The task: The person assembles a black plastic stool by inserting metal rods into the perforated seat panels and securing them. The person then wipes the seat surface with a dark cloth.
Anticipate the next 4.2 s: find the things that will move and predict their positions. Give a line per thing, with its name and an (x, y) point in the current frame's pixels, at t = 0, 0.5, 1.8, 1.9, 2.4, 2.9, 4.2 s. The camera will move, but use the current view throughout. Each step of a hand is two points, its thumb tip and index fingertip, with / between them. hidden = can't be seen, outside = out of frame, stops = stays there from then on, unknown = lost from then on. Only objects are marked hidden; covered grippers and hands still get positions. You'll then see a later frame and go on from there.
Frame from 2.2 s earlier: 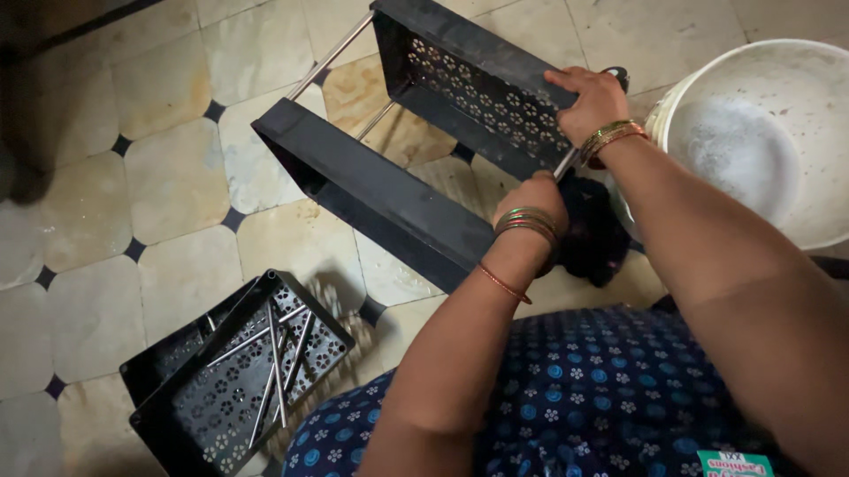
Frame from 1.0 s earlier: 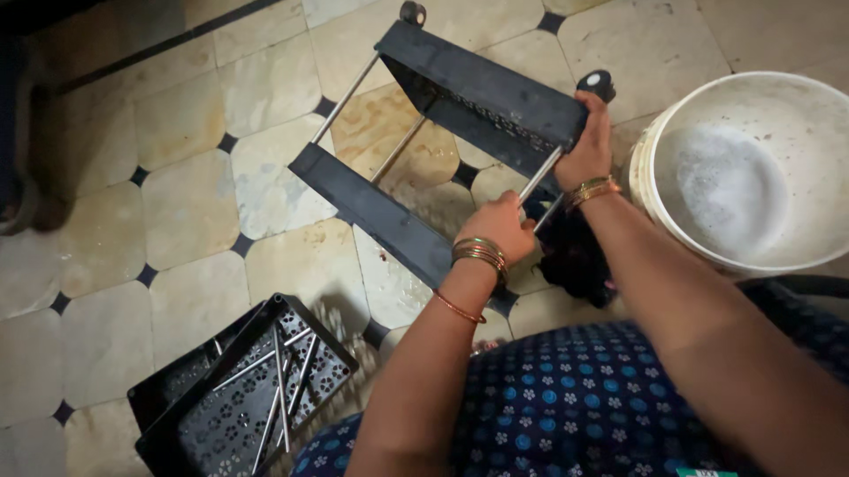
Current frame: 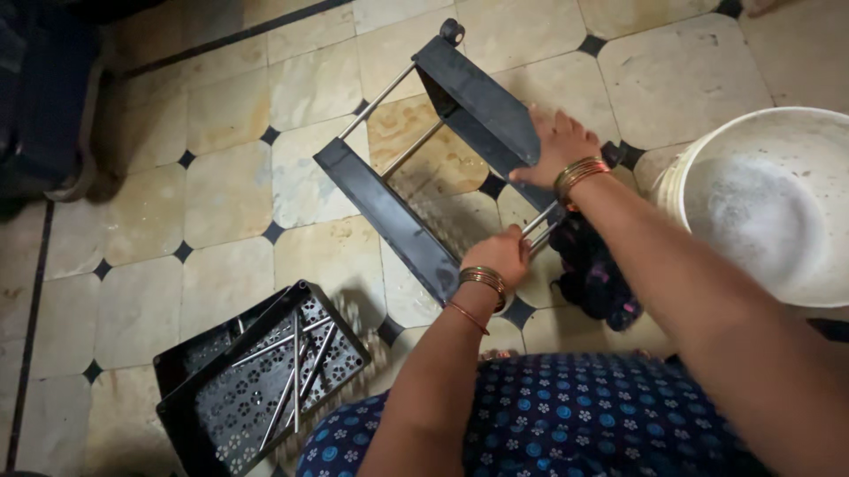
black perforated plastic tray: (391, 223) (360, 156) (330, 144) (335, 131) (356, 152) (398, 178) (414, 177)
black perforated tray with wheels: (488, 122) (523, 74) (534, 128) (537, 129) (507, 196) (439, 263) (442, 262)
silver metal rod: (413, 150) (388, 46) outside outside hidden hidden hidden
silver metal rod: (541, 238) (500, 209) (421, 199) (419, 196) hidden hidden hidden
left hand: (528, 242)/(516, 240) (449, 147)/(425, 128) (369, 92)/(360, 48) (376, 106)/(329, 52) (506, 133)/(522, 87) (550, 182)/(536, 163) (520, 202)/(528, 200)
right hand: (518, 176)/(536, 106) (564, 158)/(610, 85) (576, 100)/(577, 94) (576, 111)/(580, 109) (573, 171)/(580, 165) (549, 190)/(544, 180) (538, 189)/(540, 191)

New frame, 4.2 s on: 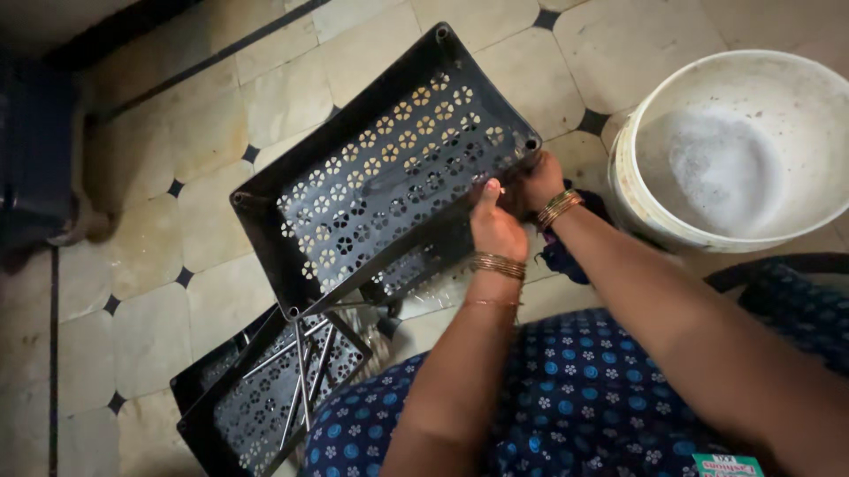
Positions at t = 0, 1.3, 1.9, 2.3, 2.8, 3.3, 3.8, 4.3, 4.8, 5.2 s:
black perforated plastic tray: (385, 179) (414, 170) (422, 109) (444, 106) (433, 97) (404, 113) (444, 105) (462, 102) (437, 97) (405, 108)
black perforated tray with wheels: (424, 258) (447, 234) (435, 215) (492, 195) (498, 177) (494, 178) (524, 159) (511, 181) (522, 149) (528, 141)
left hand: (489, 189)/(498, 186) (516, 197)/(523, 200) (506, 160)/(508, 177) (439, 200)/(400, 157) (433, 183)/(386, 150) (440, 163)/(390, 125) (498, 147)/(472, 101) (435, 241)/(429, 173) (459, 160)/(444, 166) (437, 183)/(434, 128)
right hand: (510, 173)/(513, 175) (508, 127)/(502, 121) (565, 83)/(549, 71) (589, 66)/(556, 62) (567, 26)/(568, 10) (554, 19)/(572, 26) (595, 38)/(605, 27) (621, 49)/(637, 21) (499, 187)/(496, 174) (467, 209)/(470, 227)

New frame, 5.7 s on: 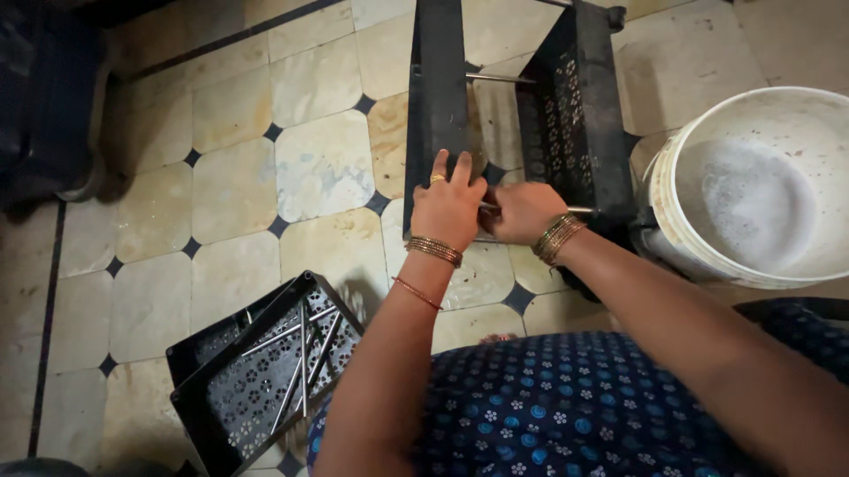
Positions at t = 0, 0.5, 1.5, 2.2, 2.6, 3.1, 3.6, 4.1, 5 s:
black perforated plastic tray: (438, 113) (390, 118) (410, 145) (468, 151) (431, 153) (388, 146) (347, 124) (334, 99) (294, 79)
black perforated tray with wheels: (573, 126) (530, 102) (543, 86) (723, 33) (708, 29) (618, 38) (534, 84) (521, 98) (510, 104)
silver metal rod: (499, 78) (441, 94) (452, 104) (503, 78) (479, 98) (431, 98) (410, 91) (400, 62) outside
silver metal rod: (491, 241) (482, 238) (524, 235) (625, 208) (569, 235) (519, 231) (449, 250) (438, 235) (416, 213)
left hand: (470, 202)/(476, 188) (452, 193)/(451, 178) (497, 199)/(491, 188) (576, 244)/(567, 238) (508, 218)/(462, 192) (439, 200)/(376, 187) (390, 198)/(329, 169) (381, 182)/(311, 147) (339, 157)/(256, 109)
right hand: (479, 216)/(496, 208) (469, 204)/(483, 196) (571, 149)/(552, 154) (749, 80)/(718, 82) (765, 40)/(732, 40) (688, 49)/(666, 53) (625, 50)/(608, 56) (622, 122)/(613, 126) (591, 134)/(585, 127)

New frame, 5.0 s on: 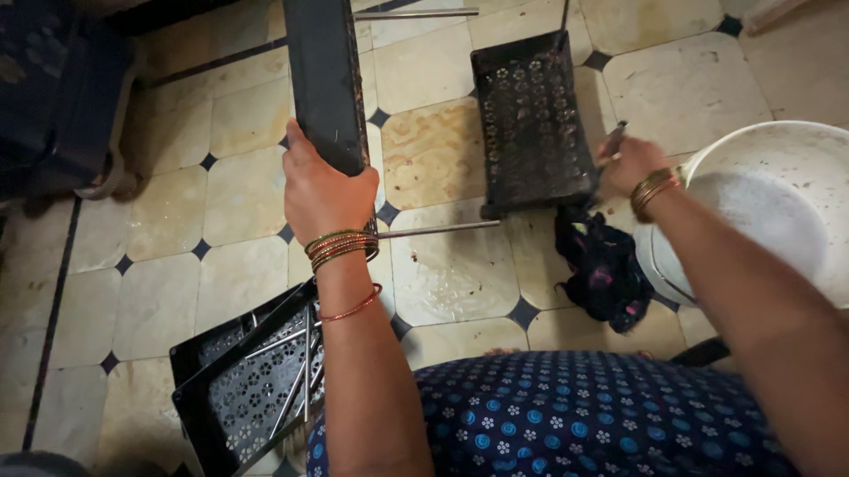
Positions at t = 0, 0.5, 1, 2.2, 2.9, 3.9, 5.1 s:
black perforated plastic tray: (328, 93) (342, 97) (350, 102) (363, 104) (467, 86) (462, 129) (503, 120)
black perforated tray with wheels: (531, 126) (541, 114) (543, 110) (503, 187) (514, 200) stops
silver metal rod: (417, 15) (431, 30) (436, 30) (551, 8) outside (643, 229) (671, 187)
silver metal rod: (438, 229) (444, 237) (444, 238) (435, 250) (491, 271) hidden (552, 292)
left hand: (365, 170)/(288, 120) (375, 174)/(300, 121) (381, 172)/(309, 113) (359, 164)/(285, 77) (417, 221)/(371, 137) (461, 209)/(430, 126) (508, 150)/(503, 144)
right hand: (608, 159)/(602, 151) (644, 121)/(666, 96) (531, 201)/(539, 175) (594, 185)/(598, 179) (666, 44)/outside (576, 223)/(572, 211) (594, 191)/(599, 166)

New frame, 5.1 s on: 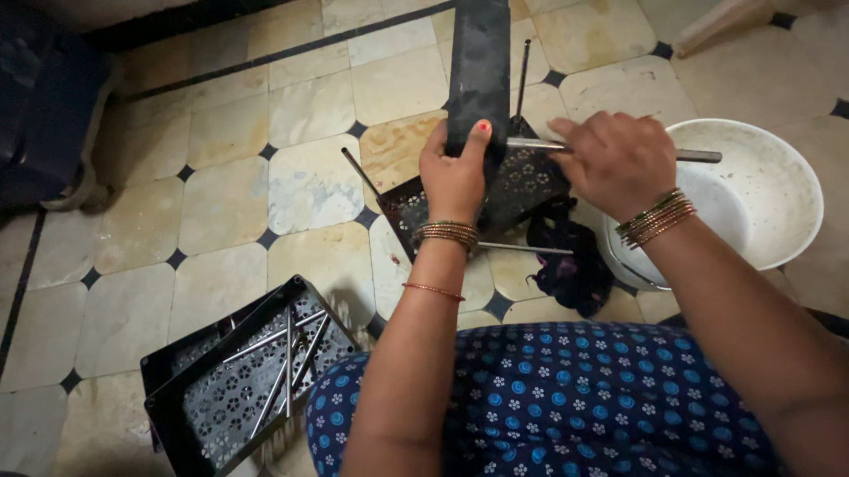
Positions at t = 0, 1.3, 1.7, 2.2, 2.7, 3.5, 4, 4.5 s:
black perforated plastic tray: (479, 99) (444, 100) (439, 99) (441, 97) (437, 105) (438, 96) (436, 99) (429, 94)
silver metal rod: (614, 150) (586, 111) (573, 117) (579, 105) (574, 111) (581, 107) (593, 88) (583, 88)
silver metal rod: (524, 248) (516, 237) (517, 240) (517, 239) (528, 247) (525, 238) (537, 231) (535, 230)
left hand: (484, 124)/(478, 123) (448, 107)/(443, 107) (442, 107)/(439, 109) (446, 104)/(440, 105) (438, 106)/(433, 106) (442, 106)/(438, 106) (442, 104)/(438, 107) (432, 105)/(428, 105)
right hand: (555, 158)/(557, 136) (536, 127)/(549, 115) (531, 118)/(533, 134) (528, 123)/(532, 105) (536, 116)/(541, 128) (521, 118)/(523, 107) (532, 103)/(527, 93) (526, 112)/(541, 105)

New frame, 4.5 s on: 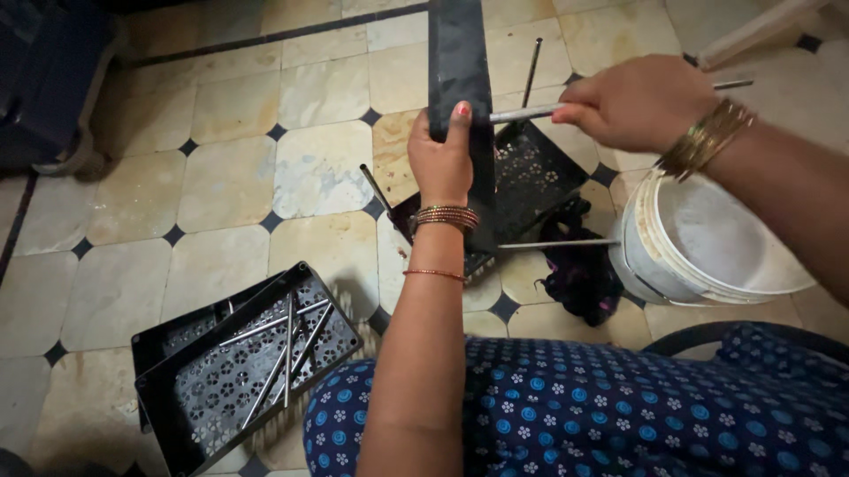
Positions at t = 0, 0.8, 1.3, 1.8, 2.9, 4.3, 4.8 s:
black perforated plastic tray: (460, 93) (437, 114) (437, 132) (432, 127) (490, 97) (489, 117) (444, 113)
silver metal rod: (621, 101) (662, 124) (535, 168) (531, 178) stops
silver metal rod: (558, 244) (549, 241) (555, 242) (558, 243) (616, 191) (612, 176) (620, 189)
left hand: (463, 105)/(457, 104) (422, 101)/(417, 105) (412, 109)/(407, 106) (403, 94)/(404, 97) (515, 136)/(479, 83) (471, 123)/(463, 125) (410, 114)/(407, 117)
right hand: (561, 121)/(574, 115) (636, 135)/(608, 120) (562, 180)/(551, 178) (539, 262)/(533, 245) (541, 196)/(545, 191) (538, 175)/(538, 162) (576, 191)/(564, 189)

